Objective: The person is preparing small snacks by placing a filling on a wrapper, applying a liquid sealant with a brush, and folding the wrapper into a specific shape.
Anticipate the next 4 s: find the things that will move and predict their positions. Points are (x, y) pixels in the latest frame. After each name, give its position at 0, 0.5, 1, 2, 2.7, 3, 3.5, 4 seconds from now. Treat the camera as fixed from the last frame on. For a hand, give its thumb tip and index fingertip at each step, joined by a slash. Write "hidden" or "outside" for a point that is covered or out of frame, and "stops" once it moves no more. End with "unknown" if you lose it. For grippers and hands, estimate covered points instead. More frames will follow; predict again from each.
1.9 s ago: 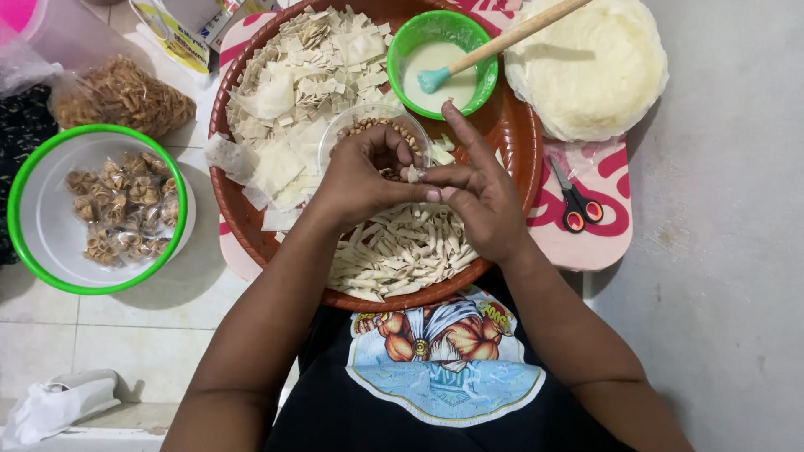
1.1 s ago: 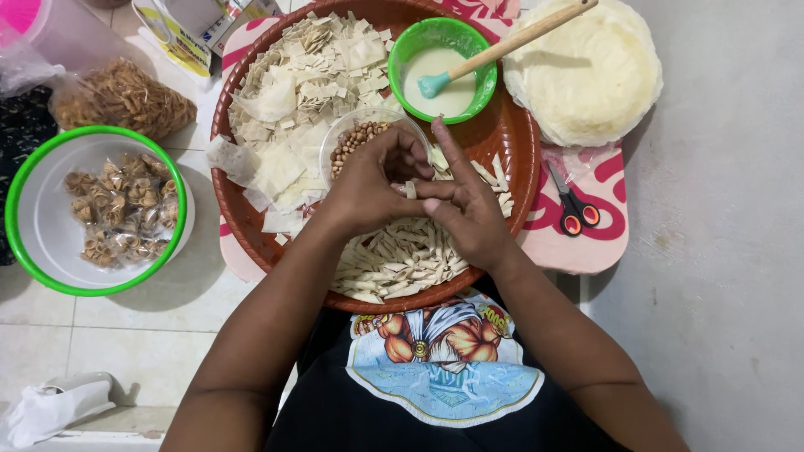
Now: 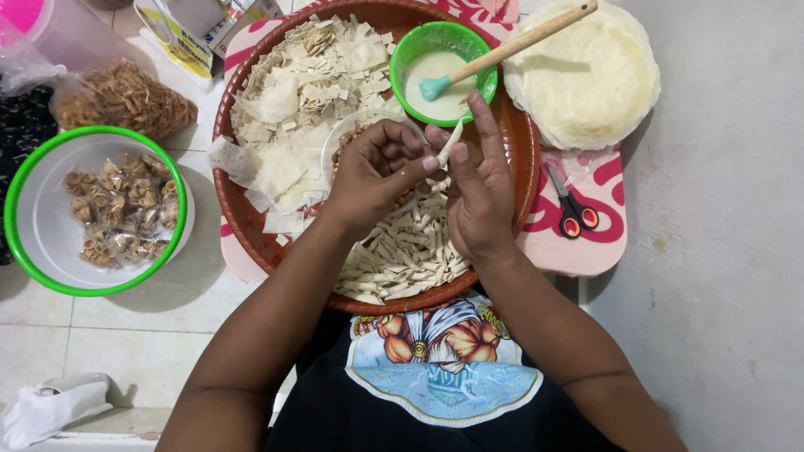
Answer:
wooden-handled teal silicone brush: (505, 49) (505, 49) (505, 49) (505, 49) (499, 41) (471, 41) (454, 22) (534, 29)
rolled pastry wrapper stick: (448, 144) (441, 144) (446, 147) (481, 147) stops
left hand: (432, 161)/(417, 146) (433, 161)/(416, 143) (438, 162)/(423, 148) (235, 145)/(223, 151) (263, 137)/(254, 145) (275, 143)/(266, 151) (284, 136)/(274, 140) (277, 147)/(274, 130)
right hand: (462, 150)/(480, 101) (455, 153)/(480, 100) (443, 165)/(471, 109) (508, 118)/(532, 87) (538, 8)/(530, 25) (479, 17)/(481, 18) outside/(470, 12) (505, 29)/(500, 26)

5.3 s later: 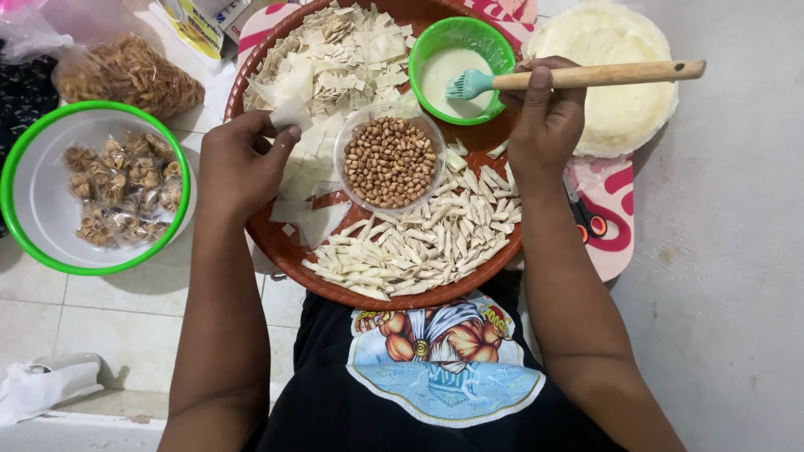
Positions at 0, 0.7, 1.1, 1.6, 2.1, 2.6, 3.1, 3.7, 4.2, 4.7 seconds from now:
wooden-handled teal silicone brush: (572, 78) (572, 78) (572, 77) (576, 77) (582, 87) (597, 91) (589, 89) (598, 110) (600, 110) (592, 104)
small square pastry wrapper: hidden hidden hidden (311, 121) (389, 51) (427, 35) (435, 49) (444, 75) (440, 59) (428, 54)
left hand: (295, 130)/(277, 151) (285, 132)/(288, 127) (312, 144)/(297, 132) (309, 121)/(300, 121) (386, 49)/(387, 45) (424, 35)/(417, 42) (433, 46)/(430, 38) (444, 68)/(439, 61) (435, 46)/(437, 45) (419, 45)/(422, 38)
right hand: (543, 72)/(536, 68) (544, 72)/(535, 69) (543, 72)/(536, 69) (548, 73)/(540, 67) (558, 78)/(555, 66) (575, 79)/(570, 66) (562, 78)/(556, 66) (589, 101)/(587, 78) (582, 96)/(577, 80) (568, 91)/(565, 79)

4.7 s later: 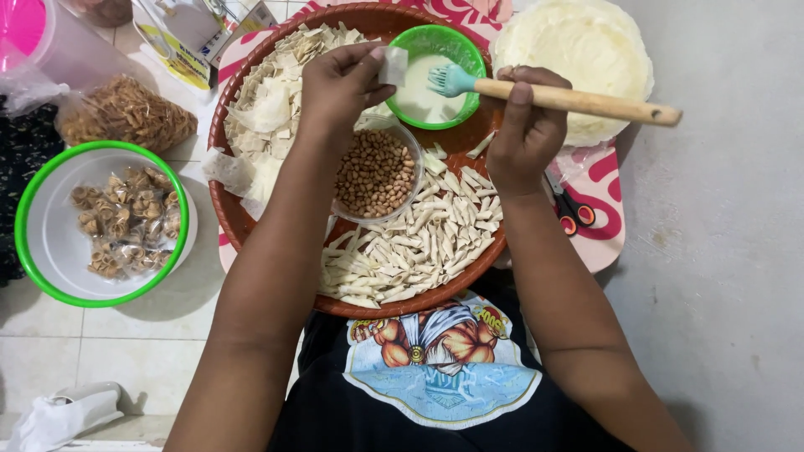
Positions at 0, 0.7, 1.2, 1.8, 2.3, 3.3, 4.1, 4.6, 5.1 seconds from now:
wooden-handled teal silicone brush: (550, 97) (513, 114) (489, 105) stops
small square pastry wrapper: (392, 65) (382, 57) (373, 59) (348, 76) (333, 69) (344, 78) (356, 77) (373, 78) (378, 75)
left hand: (381, 58)/(384, 50) (368, 48)/(373, 40) (357, 49)/(363, 37) (335, 69)/(338, 59) (317, 61)/(321, 51) (332, 67)/(334, 59) (345, 69)/(346, 59) (363, 77)/(364, 66) (369, 83)/(368, 65)
right hand: (520, 88)/(517, 77) (511, 112)/(492, 131) (413, 167)/(410, 163) (394, 139)/(383, 143) (389, 132)/(361, 104) (365, 158)/(363, 135) (367, 109)/(370, 101) (378, 92)/(383, 85) (382, 93)/(389, 85)

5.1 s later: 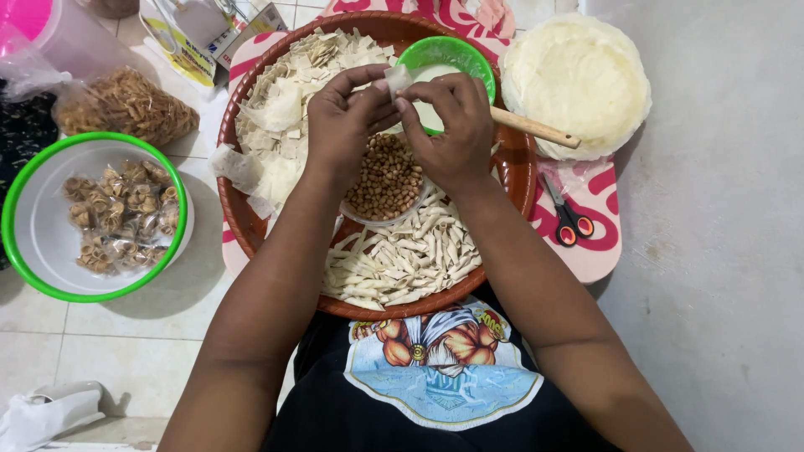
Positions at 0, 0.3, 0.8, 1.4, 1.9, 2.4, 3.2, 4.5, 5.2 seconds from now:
small square pastry wrapper: (398, 80) (402, 78) (404, 80) (401, 81) (398, 91) (400, 96) (400, 91) (394, 105) (395, 119)
left hand: (388, 88)/(388, 71) (400, 101)/(390, 63) (401, 104)/(386, 53) (404, 101)/(383, 52) (392, 96)/(373, 52) (395, 100)/(375, 64) (399, 95)/(366, 70) (411, 111)/(373, 74) (417, 116)/(378, 78)
right hand: (401, 98)/(409, 90) (411, 93)/(415, 89) (415, 92)/(418, 87) (412, 97)/(415, 91) (428, 97)/(421, 80) (413, 101)/(414, 101) (413, 98)/(409, 91) (409, 123)/(398, 112) (410, 137)/(392, 123)

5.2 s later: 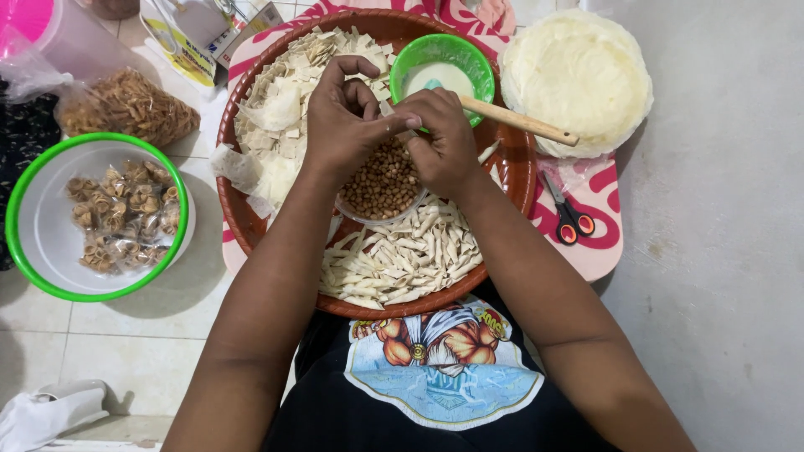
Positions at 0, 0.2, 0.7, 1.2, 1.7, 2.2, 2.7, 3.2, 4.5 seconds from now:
small square pastry wrapper: (393, 118) (391, 98) (395, 87) (404, 90) (399, 94) (420, 120) hidden hidden hidden
left hand: (415, 115)/(376, 77) (409, 108)/(371, 71) (402, 102)/(373, 65) (405, 107)/(381, 51) (405, 107)/(379, 58) (420, 131)/(403, 79) (446, 199)/(460, 194) (440, 193)/(450, 197) (312, 172)/(315, 149)
right hand: (408, 135)/(390, 122) (419, 125)/(400, 100) (420, 100)/(409, 89) (419, 97)/(416, 90) (423, 105)/(410, 89) (512, 86)/(521, 51) (539, 129)/(555, 111) (514, 136)/(521, 121) (488, 142)/(480, 139)

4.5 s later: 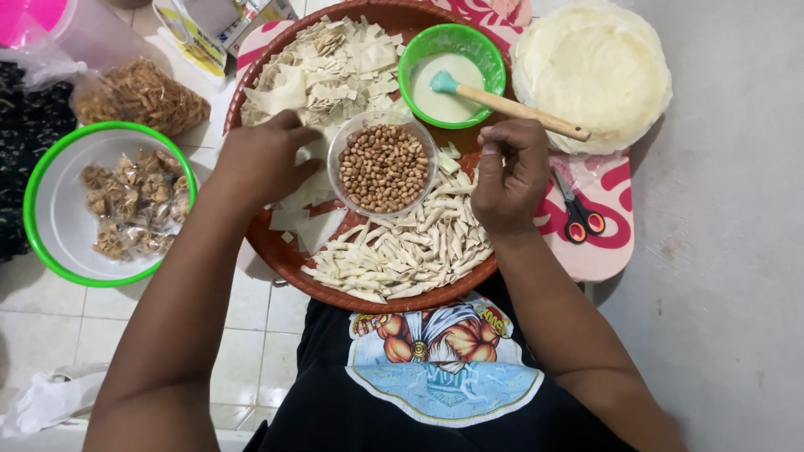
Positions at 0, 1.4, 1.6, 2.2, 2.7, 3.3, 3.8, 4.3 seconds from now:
small square pastry wrapper: hidden (297, 160) (350, 139) (384, 105) (353, 84) (375, 101) (384, 102) (397, 117)
left hand: (316, 164)/(320, 141) (302, 177)/(295, 155) (353, 158)/(346, 140) (375, 102)/(375, 99) (356, 92)/(345, 78) (372, 96)/(365, 90) (383, 111)/(374, 93) (393, 116)/(396, 106)
right hand: (494, 137)/(485, 134) (432, 147)/(422, 138) (370, 162)/(365, 129) (403, 122)/(406, 113) (389, 163)/(387, 149) (385, 176)/(385, 168) (410, 124)/(411, 117) (421, 113)/(413, 106)

